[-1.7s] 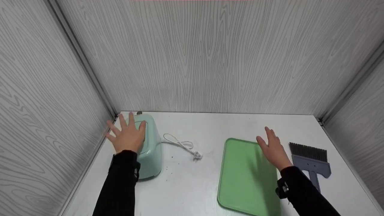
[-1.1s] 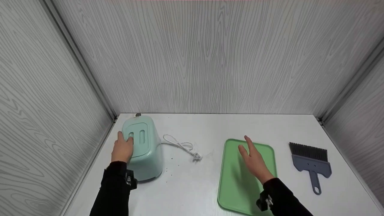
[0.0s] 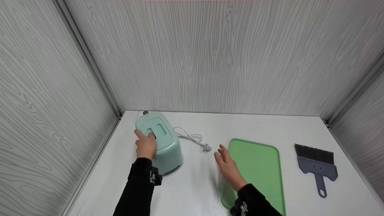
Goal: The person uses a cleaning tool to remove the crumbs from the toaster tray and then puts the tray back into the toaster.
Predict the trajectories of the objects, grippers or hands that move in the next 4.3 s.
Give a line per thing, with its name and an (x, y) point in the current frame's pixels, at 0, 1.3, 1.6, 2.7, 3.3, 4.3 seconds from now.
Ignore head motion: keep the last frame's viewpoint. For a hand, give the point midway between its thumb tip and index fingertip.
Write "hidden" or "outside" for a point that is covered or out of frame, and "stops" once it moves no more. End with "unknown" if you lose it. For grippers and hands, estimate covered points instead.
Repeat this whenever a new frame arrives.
right hand: (215, 146) (181, 158) (179, 159) (177, 161) (178, 161) (179, 164)

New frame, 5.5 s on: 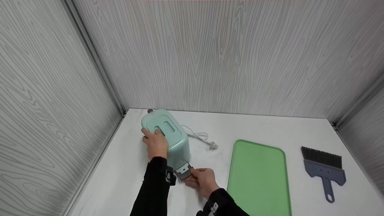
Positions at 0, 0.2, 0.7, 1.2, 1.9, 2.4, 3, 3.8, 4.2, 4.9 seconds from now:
metal crumb tray: (184, 172) (184, 172) (185, 172) (186, 173) (188, 175) (190, 176) (192, 177) (194, 180) (197, 182) (211, 180)
right hand: (188, 167) (189, 168) (191, 169) (193, 172) (197, 174) (200, 176) (203, 180) (207, 184) (212, 188) (226, 187)

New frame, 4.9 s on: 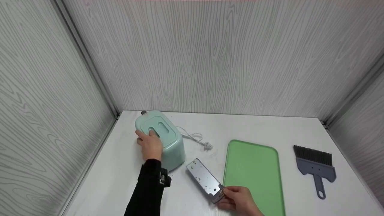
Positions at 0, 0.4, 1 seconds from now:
metal crumb tray: (205, 180) (212, 177) (225, 171)
left hand: (140, 128) (139, 129) (152, 124)
right hand: (220, 187) (227, 185) (240, 180)

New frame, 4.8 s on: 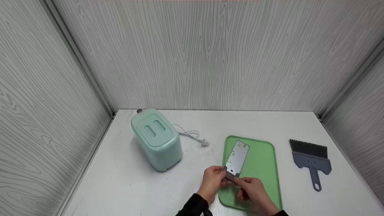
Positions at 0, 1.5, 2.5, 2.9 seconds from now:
right hand: (232, 178) (309, 160) (313, 180) (315, 174)

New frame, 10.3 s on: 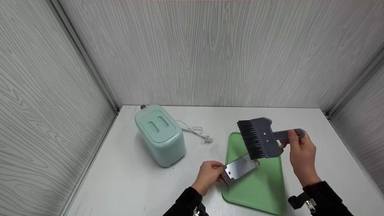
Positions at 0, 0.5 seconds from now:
blue-gray hand brush: (266, 137) (253, 146)
right hand: (285, 130) (275, 135)

